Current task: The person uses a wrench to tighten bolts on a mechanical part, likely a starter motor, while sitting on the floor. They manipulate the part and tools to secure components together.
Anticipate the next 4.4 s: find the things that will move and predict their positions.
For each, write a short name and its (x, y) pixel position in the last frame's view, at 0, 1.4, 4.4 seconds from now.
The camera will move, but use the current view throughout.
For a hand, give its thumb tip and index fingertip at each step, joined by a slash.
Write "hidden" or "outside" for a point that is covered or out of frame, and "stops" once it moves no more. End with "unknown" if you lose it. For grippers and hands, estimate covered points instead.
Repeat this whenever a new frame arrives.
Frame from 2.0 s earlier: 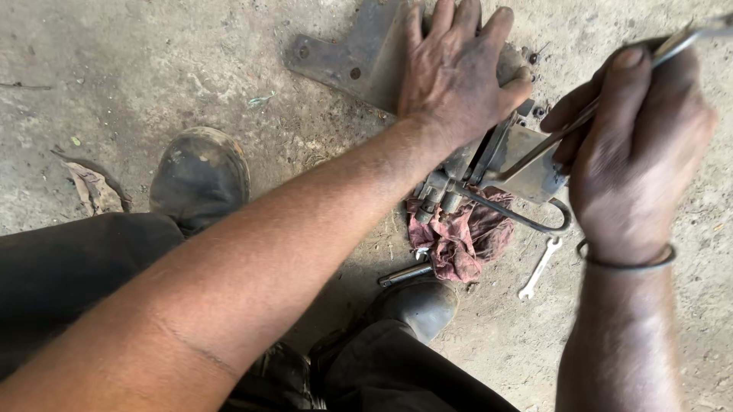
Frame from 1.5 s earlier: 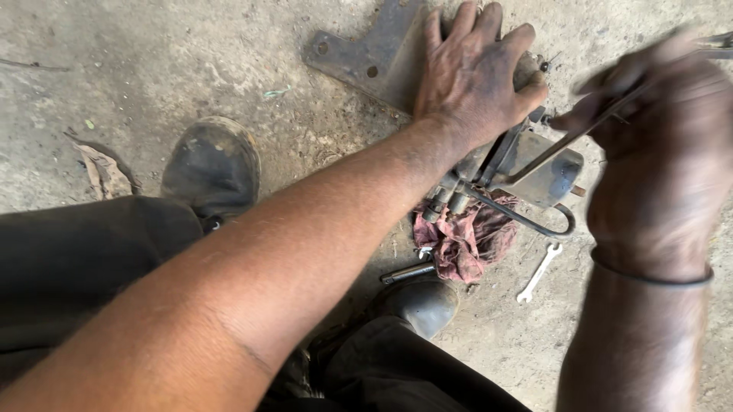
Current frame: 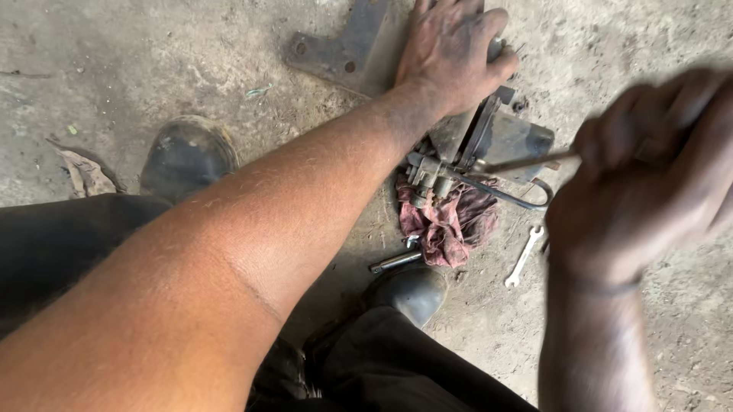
long offset ring spanner: (596, 152) (463, 251) (553, 255)
left hand: (512, 54)/(499, 26) (524, 56)/(513, 25) (521, 46)/(513, 5)
right hand: (613, 156)/(589, 184) (413, 260)/(441, 238) (496, 172)/(489, 185)

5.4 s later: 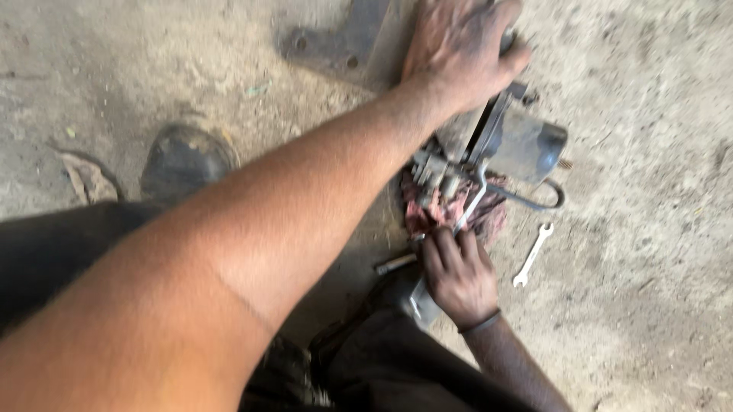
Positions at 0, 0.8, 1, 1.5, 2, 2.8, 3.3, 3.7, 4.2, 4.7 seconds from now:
long offset ring spanner: (450, 246) (567, 225) (474, 280) (583, 99) (565, 244) (441, 251) (592, 115) (452, 242) (591, 114) (529, 266)
right hand: (446, 249)/(442, 241) (495, 170)/(487, 187) (473, 245)/(468, 244) (574, 65)/(550, 112) (536, 191)/(519, 208) (419, 251)/(426, 246) (594, 77)/(576, 115) (447, 244)/(443, 244) (601, 84)/(581, 133) (512, 232)/(498, 243)

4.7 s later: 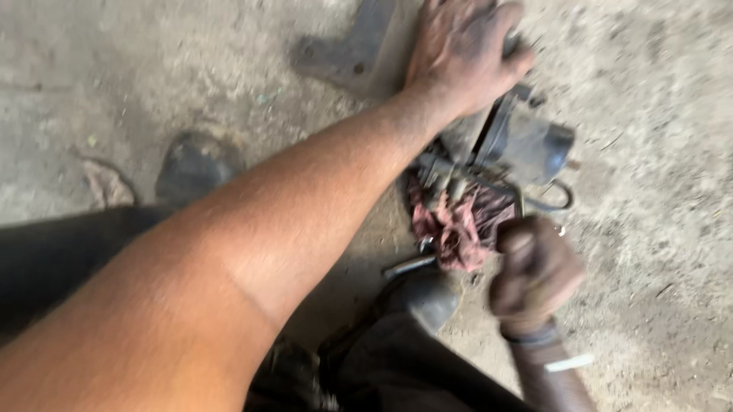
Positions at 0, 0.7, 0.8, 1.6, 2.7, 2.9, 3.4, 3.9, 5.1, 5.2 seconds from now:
long offset ring spanner: (533, 269) (445, 274) (456, 302) hidden (475, 244) (462, 239) (477, 235) (475, 233) (455, 231) (453, 232)
small open-end wrench: (539, 262) (539, 262) (539, 262) (546, 246) (442, 222) (432, 218) (423, 193) (395, 144) (442, 128) (446, 137)
left hand: (528, 57)/(513, 16) (521, 50)/outside (521, 45)/(499, 15) (466, 154)/(461, 136) (420, 145)/(418, 156) (429, 178)/(427, 184) (399, 183)/(399, 184) (391, 144)/(403, 153) (437, 125)/(429, 119) (434, 128)/(424, 122)
right hand: (513, 235)/(501, 246) (448, 272)/(443, 261) (477, 273)/(471, 262) (533, 250)/(551, 250) (449, 226)/(451, 223) (438, 218)/(440, 214) (455, 207)/(455, 205) (465, 204)/(462, 211) (446, 206)/(438, 211) (446, 206)/(438, 211)

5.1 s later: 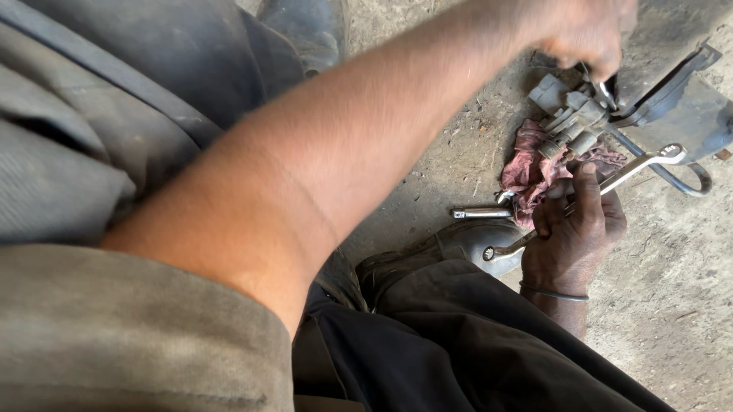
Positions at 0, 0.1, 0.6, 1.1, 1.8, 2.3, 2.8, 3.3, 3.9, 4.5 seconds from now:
long offset ring spanner: (584, 197) (582, 197) (590, 200) (583, 197) (684, 209) outside outside (627, 242) outside (574, 212)
small open-end wrench: (598, 87) (598, 98) (587, 92) (599, 81) (587, 95) (580, 100) (577, 99) (580, 98) (571, 104) (572, 101)
left hand: (594, 82)/(591, 71) (590, 84)/(585, 71) (571, 76)/(561, 64) (589, 72)/(595, 64) (580, 88)/(575, 75) (572, 94)/(566, 88) (570, 94)/(564, 88) (569, 100)/(564, 92) (569, 97)/(563, 91) (574, 95)/(573, 88)
right hand: (592, 165)/(572, 169) (591, 165)/(572, 170) (598, 167)/(585, 182) (592, 165)/(577, 180) outside/(675, 207) outside outside (626, 225)/(612, 211) outside (582, 189)/(577, 182)

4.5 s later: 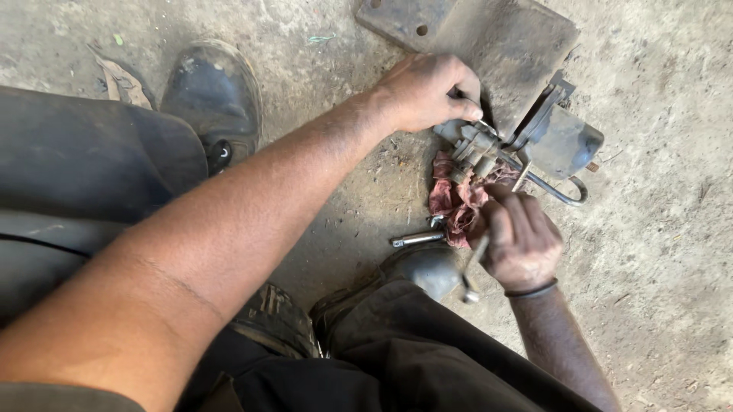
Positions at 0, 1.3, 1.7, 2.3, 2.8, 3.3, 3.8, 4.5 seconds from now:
long offset ring spanner: (498, 223) (634, 119) (623, 120) (641, 111) (597, 204) (639, 127) (491, 213) (634, 110)
small open-end wrench: (479, 121) (464, 112) (465, 118) (467, 116) (468, 115) (465, 118) (465, 114) (465, 121)
right hand: (498, 202)/(498, 193) (672, 86)/(633, 122) (615, 113)/(574, 140) (656, 73)/(626, 112) (557, 165)/(529, 173) (654, 106)/(620, 129) (493, 200)/(488, 204) (617, 105)/(578, 136)

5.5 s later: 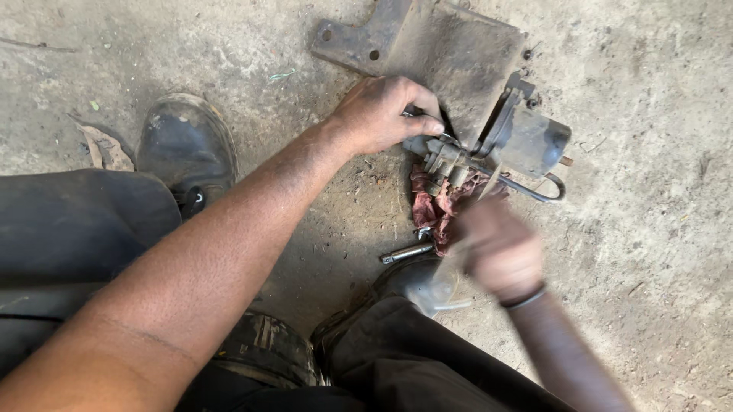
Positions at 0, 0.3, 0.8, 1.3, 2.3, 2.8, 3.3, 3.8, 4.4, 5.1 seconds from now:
long offset ring spanner: (472, 223) (589, 168) (562, 95) (605, 194) (567, 215) (568, 95) (588, 169) (470, 225) (585, 92) (597, 179)
right hand: (499, 195)/(489, 209) (588, 157)/(558, 172) (582, 78)/(547, 99) (583, 165)/(546, 178) (555, 179)/(532, 195) (563, 88)/(535, 122) (570, 155)/(539, 173) (489, 194)/(488, 200) (600, 71)/(577, 98) (584, 159)/(543, 184)

